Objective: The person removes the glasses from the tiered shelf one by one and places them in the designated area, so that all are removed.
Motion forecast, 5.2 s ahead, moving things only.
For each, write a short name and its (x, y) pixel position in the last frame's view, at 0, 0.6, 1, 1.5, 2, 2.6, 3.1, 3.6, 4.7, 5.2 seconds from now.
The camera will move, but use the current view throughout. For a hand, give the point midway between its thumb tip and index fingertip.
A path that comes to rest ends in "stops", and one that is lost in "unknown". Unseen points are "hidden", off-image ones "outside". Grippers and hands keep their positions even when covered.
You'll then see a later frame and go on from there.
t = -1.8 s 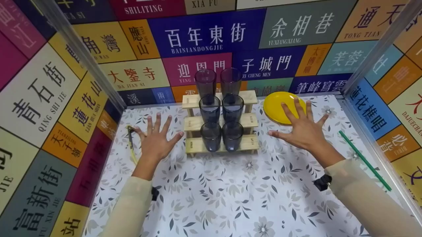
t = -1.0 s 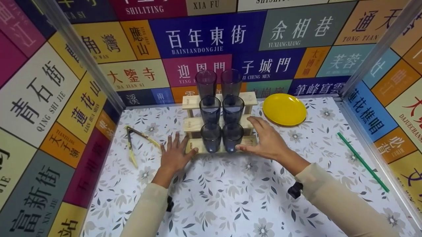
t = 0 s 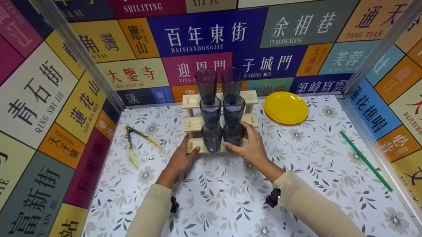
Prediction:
blue-grey drinking glass: (233, 136) (234, 135) (237, 136) (247, 133) (265, 130) (279, 129) stops
right hand: (235, 130) (234, 128) (236, 129) (247, 126) (266, 122) (281, 121) stops

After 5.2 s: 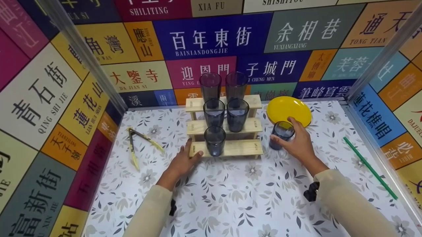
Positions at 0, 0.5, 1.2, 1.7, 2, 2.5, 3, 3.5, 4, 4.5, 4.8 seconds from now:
right hand: (284, 124) (271, 124) (246, 136) (232, 139) (227, 140) (221, 137) (217, 135) (215, 133) (216, 133) (219, 132) (222, 133)

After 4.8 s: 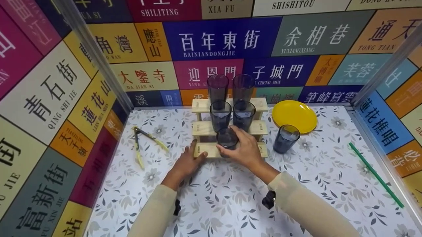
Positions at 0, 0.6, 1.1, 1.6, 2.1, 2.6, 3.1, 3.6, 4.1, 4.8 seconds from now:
blue-grey drinking glass: (227, 142) (242, 142) (260, 144) (278, 145) (294, 149) (309, 147) (313, 143) (310, 139) stops
right hand: (228, 134) (242, 135) (259, 137) (277, 138) (294, 142) (308, 139) (315, 133) (312, 130) (309, 129) (309, 129)

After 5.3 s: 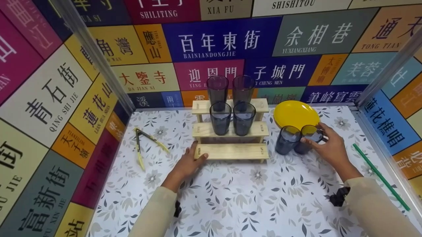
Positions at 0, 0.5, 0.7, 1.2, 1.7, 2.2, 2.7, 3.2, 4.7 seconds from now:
right hand: (314, 127) (306, 120) (297, 117) (273, 115) (254, 114) (247, 112) (244, 111) (244, 108) (250, 108)

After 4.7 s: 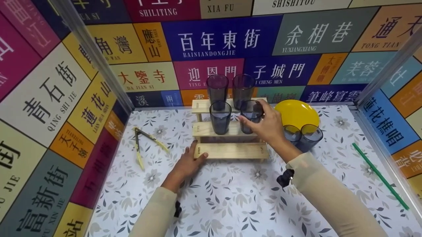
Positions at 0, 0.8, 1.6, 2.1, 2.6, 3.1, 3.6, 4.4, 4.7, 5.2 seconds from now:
blue-grey drinking glass: (251, 117) (265, 122) (276, 133) (284, 140) (290, 148) (294, 153) (295, 157) stops
right hand: (250, 107) (264, 113) (277, 123) (284, 132) (288, 140) (293, 146) (295, 150) stops

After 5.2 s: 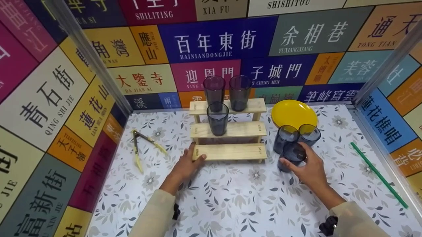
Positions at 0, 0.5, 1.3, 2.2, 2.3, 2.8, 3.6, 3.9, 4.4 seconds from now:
right hand: (294, 148) (299, 140) (279, 121) (237, 115) (233, 115) (224, 112) (219, 108) stops

